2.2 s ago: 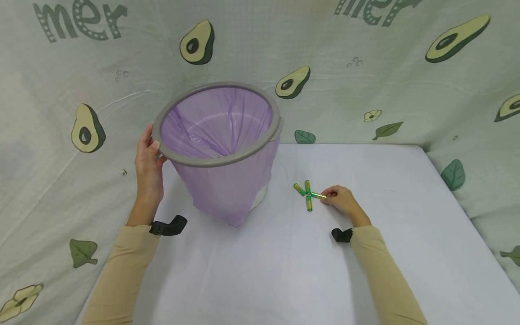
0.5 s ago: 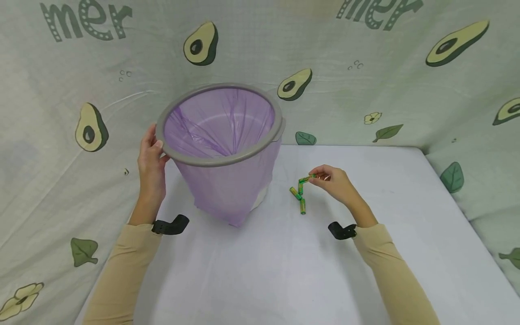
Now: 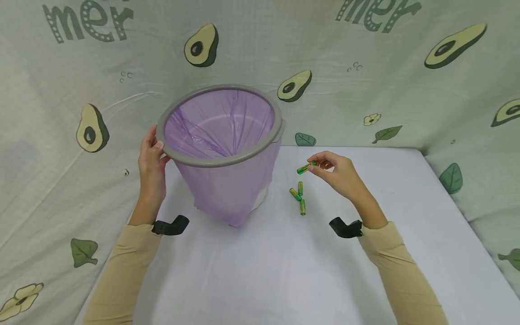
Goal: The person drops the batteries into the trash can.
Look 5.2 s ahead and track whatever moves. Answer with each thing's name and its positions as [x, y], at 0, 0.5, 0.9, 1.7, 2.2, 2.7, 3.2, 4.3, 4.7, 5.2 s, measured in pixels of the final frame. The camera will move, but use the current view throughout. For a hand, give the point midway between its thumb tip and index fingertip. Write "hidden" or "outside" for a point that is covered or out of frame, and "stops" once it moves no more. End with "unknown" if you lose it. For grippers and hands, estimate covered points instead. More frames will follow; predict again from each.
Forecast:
green and gold battery: [306, 168] [300, 150] [286, 140] [256, 140] hidden hidden hidden hidden hidden hidden
right hand: [313, 166] [308, 146] [293, 134] [260, 136] [255, 140] [263, 145] [286, 152] [302, 185] [303, 192] [305, 201]

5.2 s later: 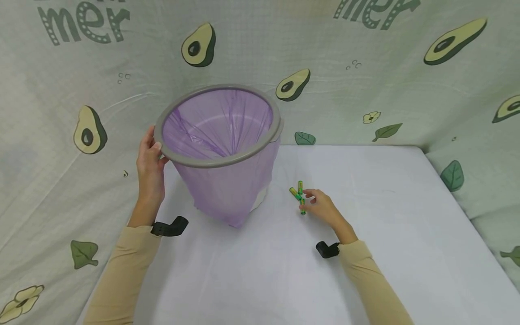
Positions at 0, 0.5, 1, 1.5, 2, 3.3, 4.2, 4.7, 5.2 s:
green and gold battery: [302, 207] [303, 206] [304, 206] [302, 206] [304, 203] [305, 175] [287, 151] [264, 145] [238, 150]
right hand: [304, 200] [306, 207] [308, 210] [307, 210] [306, 203] [308, 175] [292, 146] [264, 136] [237, 145]

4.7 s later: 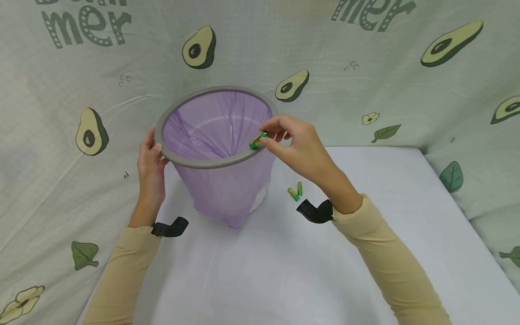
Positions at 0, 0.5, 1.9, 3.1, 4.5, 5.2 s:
green and gold battery: [258, 140] [236, 147] hidden hidden hidden hidden
right hand: [262, 136] [235, 144] [246, 146] [296, 165] [301, 189] [298, 195]

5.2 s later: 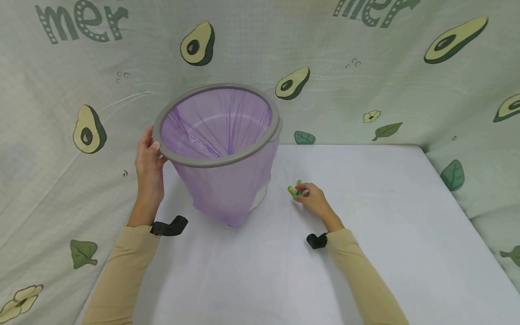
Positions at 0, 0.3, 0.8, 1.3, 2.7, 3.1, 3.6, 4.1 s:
green and gold battery: [293, 191] [293, 192] [293, 194] [293, 194] [295, 179] [289, 165] [282, 149] [264, 141]
right hand: [298, 194] [298, 196] [300, 199] [301, 198] [301, 177] [298, 163] [292, 146] [274, 136]

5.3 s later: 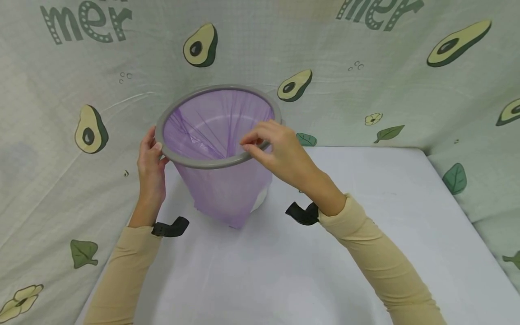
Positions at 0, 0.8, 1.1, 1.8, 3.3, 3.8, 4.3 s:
right hand: [244, 147] [282, 148] [292, 157] [301, 175] [303, 189] [307, 189] [307, 192]

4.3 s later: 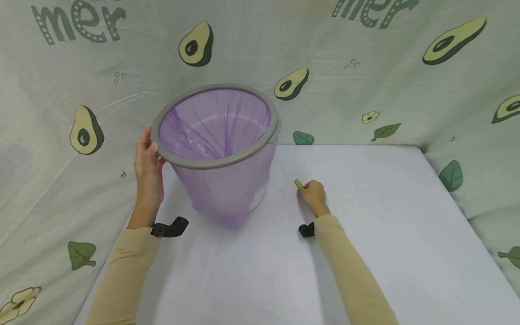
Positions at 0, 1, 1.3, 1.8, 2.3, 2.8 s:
green and gold battery: [299, 184] [299, 185] [296, 168] [293, 141] [286, 109] [259, 106]
right hand: [304, 191] [306, 182] [304, 165] [301, 136] [294, 99] [262, 95]

